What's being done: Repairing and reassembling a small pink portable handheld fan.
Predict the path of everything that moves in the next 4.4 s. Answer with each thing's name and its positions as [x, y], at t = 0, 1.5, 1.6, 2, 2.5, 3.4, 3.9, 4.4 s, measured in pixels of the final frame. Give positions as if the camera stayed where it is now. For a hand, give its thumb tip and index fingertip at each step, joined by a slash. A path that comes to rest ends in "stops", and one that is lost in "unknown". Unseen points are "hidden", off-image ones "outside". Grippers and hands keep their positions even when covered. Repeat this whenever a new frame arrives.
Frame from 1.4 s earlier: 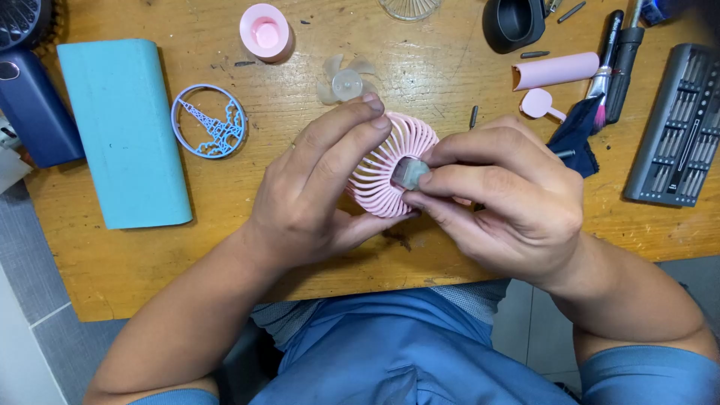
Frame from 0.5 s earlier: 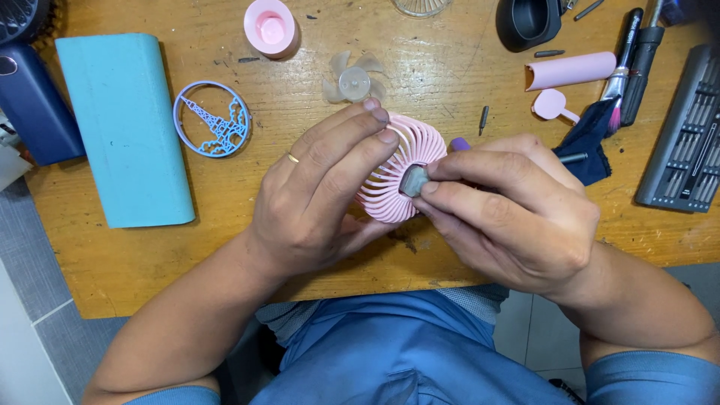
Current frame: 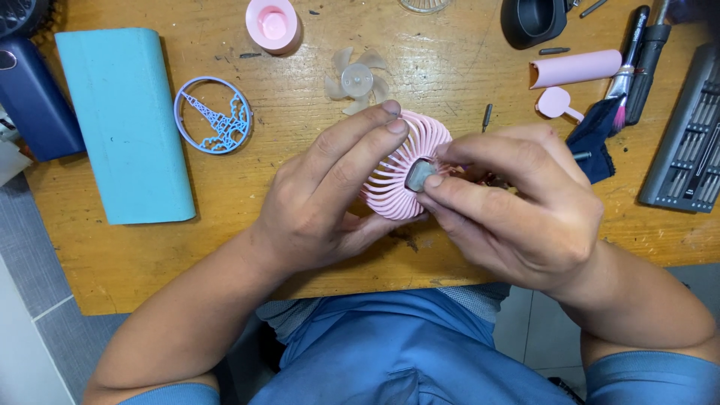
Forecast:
pink fan housing: [406, 165] [410, 158] [410, 157] [386, 180] [383, 186] [378, 218] [359, 193] [353, 198]
small grey motor: [421, 175] [452, 146] [451, 144] [427, 168] [392, 199] [373, 231] [358, 207] [355, 214]
purple cylindrical battery: hidden hidden hidden hidden hidden hidden [481, 244] [463, 279]
small purple circuit board with wires: hidden hidden hidden hidden hidden [444, 227] [459, 246] [429, 281]
right hand: [422, 196]/[425, 181] [421, 214]/[480, 147] [419, 212]/[475, 143] [395, 225]/[451, 174] [398, 221]/[415, 197] [446, 227]/[415, 202] [474, 259]/[459, 231] [452, 289]/[437, 265]

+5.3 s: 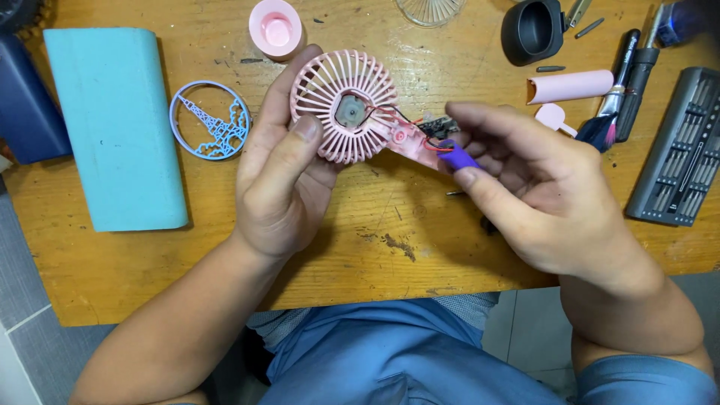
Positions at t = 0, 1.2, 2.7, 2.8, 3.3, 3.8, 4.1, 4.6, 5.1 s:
pink fan housing: [352, 113] [362, 114] [375, 99] [371, 103] [361, 111] [360, 113] [361, 112] [365, 117] [371, 116]
small grey motor: [351, 110] [360, 111] [372, 90] [368, 96] [360, 105] [358, 108] [361, 104] [364, 108] [371, 105]
purple cylindrical battery: [461, 162] [470, 174] [470, 194] [468, 197] [452, 208] [452, 209] [454, 210] [451, 214] [446, 211]
small purple circuit board with wires: [438, 128] [416, 145] [420, 144] [419, 148] [406, 156] [400, 161] [398, 163] [396, 166] [396, 169]
left hand: [315, 133]/[320, 52] [315, 123]/[335, 67] [390, 183]/[354, 98] [394, 188]/[353, 98] [396, 184]/[362, 108] [396, 190]/[378, 126] [389, 191]/[381, 131] [389, 189]/[389, 148] [379, 193]/[384, 139]
right hand: [465, 182]/[456, 119] [447, 175]/[448, 150] [438, 182]/[428, 156] [435, 187]/[425, 161] [423, 199]/[425, 172] [425, 204]/[423, 166] [427, 204]/[421, 163] [426, 206]/[416, 170] [422, 203]/[415, 170]

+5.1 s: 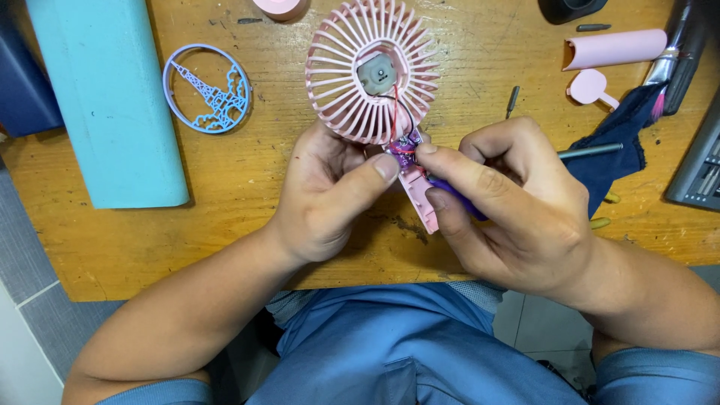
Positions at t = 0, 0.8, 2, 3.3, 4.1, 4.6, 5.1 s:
pink fan housing: [377, 87] [371, 88] [356, 87] [316, 63] [317, 78] [318, 78] [329, 74]
small grey motor: [377, 74] [375, 77] [357, 78] [302, 34] [309, 62] [310, 60] [322, 56]
purple cylindrical battery: [459, 198] [447, 188] [460, 182] [410, 145] [419, 152] [427, 161] [428, 154]
small purple circuit board with wires: [404, 150] [404, 151] [406, 140] [366, 102] [382, 120] [380, 131] [387, 127]
left hand: [384, 175]/[391, 114] [395, 181]/[396, 121] [399, 164]/[398, 110] [361, 130]/[353, 75] [363, 144]/[368, 83] [355, 146]/[371, 86] [357, 147]/[367, 76]
right hand: [432, 188]/[426, 151] [430, 183]/[427, 150] [427, 187]/[453, 161] [454, 181]/[437, 157] [436, 189]/[441, 168] [442, 189]/[462, 168] [442, 181]/[464, 163]

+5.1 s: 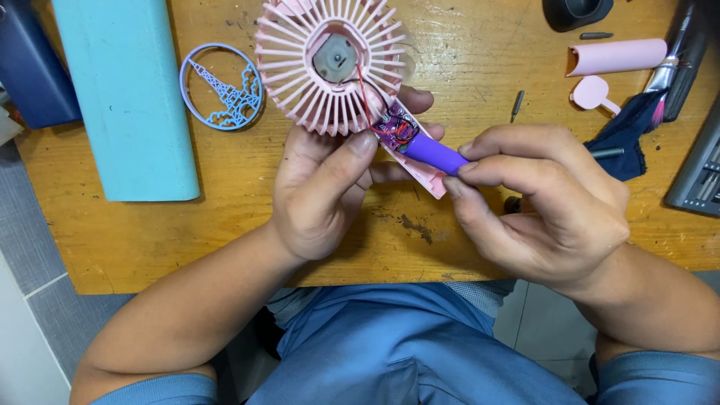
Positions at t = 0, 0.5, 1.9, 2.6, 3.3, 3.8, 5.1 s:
pink fan housing: [341, 77] [337, 89] [332, 71] [405, 98] [417, 87] [425, 90] [440, 95]
small grey motor: [335, 58] [332, 83] [323, 47] [424, 82] [444, 71] [459, 79] hidden
purple cylindrical battery: [435, 155] [431, 162] [418, 154] [441, 197] [431, 186] [433, 182] [441, 168]
small purple circuit board with wires: [396, 128] [396, 136] [384, 113] [431, 161] [431, 150] [436, 155] hidden
left hand: [366, 147]/[378, 79] [393, 167]/[398, 97] [381, 137]/[394, 92] [408, 185]/[417, 125] [426, 198]/[423, 113] [432, 200]/[428, 119] [429, 194]/[431, 143]
right hand: [448, 182]/[470, 165] [443, 191]/[450, 169] [454, 192]/[442, 178] [452, 194]/[454, 169] [458, 172]/[461, 154] [448, 168]/[464, 148] [440, 185]/[447, 131]

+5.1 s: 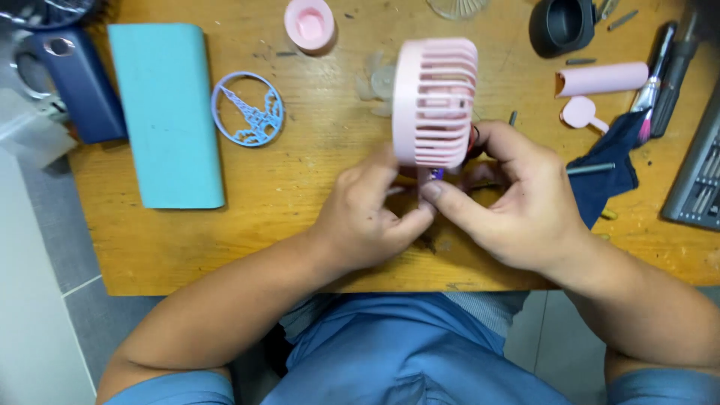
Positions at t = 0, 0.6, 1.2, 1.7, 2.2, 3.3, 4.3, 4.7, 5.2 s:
pink fan housing: [434, 110] [431, 98] [416, 104] [409, 104] [398, 107] [399, 108] [387, 102] [395, 95] [389, 105]
small grey motor: hidden hidden [454, 95] [445, 99] [429, 102] [431, 107] [386, 85] [405, 72] [385, 105]
purple cylindrical battery: [436, 174] hidden hidden hidden hidden hidden [413, 188] [425, 183] [421, 192]
small purple circuit board with wires: hidden [440, 157] [436, 165] [437, 164] [433, 166] hidden [402, 150] [415, 145] [411, 162]
left hand: [428, 199]/[427, 151] [432, 198]/[431, 143] [429, 204]/[421, 149] [432, 200]/[420, 153] [430, 200]/[418, 159] [430, 201]/[421, 162] [393, 169]/[406, 126] [395, 169]/[411, 120] [401, 180]/[420, 129]
right hand: [437, 190]/[442, 142] [449, 182]/[444, 136] [441, 184]/[445, 149] [441, 179]/[443, 143] [439, 177]/[444, 147] [442, 176]/[443, 144] [409, 202]/[421, 146] [427, 196]/[443, 144] [410, 207]/[433, 153]

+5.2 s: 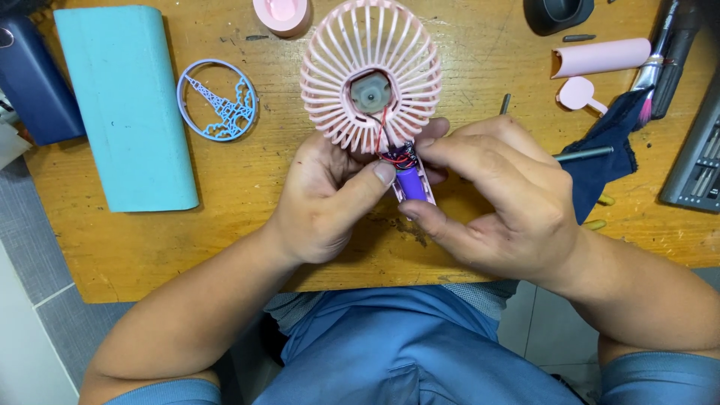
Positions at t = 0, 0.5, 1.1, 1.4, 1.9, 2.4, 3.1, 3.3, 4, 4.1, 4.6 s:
pink fan housing: [375, 93] [379, 83] [389, 82] [407, 85] [399, 84] [397, 75] [425, 79] [419, 80] [406, 81] [405, 76] [338, 50]
small grey motor: [370, 93] [398, 54] [430, 48] hidden hidden hidden [461, 65] [450, 68] [429, 70] [424, 59] [339, 28]
purple cylindrical battery: [412, 188] [424, 177] [426, 187] [432, 191] [425, 187] [423, 175] [432, 191] [437, 187] [439, 182] [436, 177] [395, 153]
small purple circuit board with wires: [401, 155] [410, 137] [412, 137] [421, 143] [415, 139] [415, 137] [429, 143] [427, 145] [423, 143] [421, 135] [372, 107]
left hand: [390, 175]/[410, 119] [389, 169]/[407, 111] [400, 172]/[411, 117] [406, 176]/[420, 122] [402, 171]/[416, 121] [406, 176]/[412, 123] [416, 174]/[417, 94] [417, 180]/[410, 92] [416, 175]/[414, 101] [415, 167]/[416, 98] [368, 143]/[355, 61]
right hand: [401, 204]/[424, 145] [424, 187]/[438, 131] [437, 184]/[425, 150] [439, 167]/[428, 147] [439, 178]/[422, 147] [427, 185]/[447, 150] [442, 143]/[485, 91] [445, 139]/[474, 107] [443, 133]/[457, 112] [441, 129]/[451, 102] [602, 119]/[610, 70]

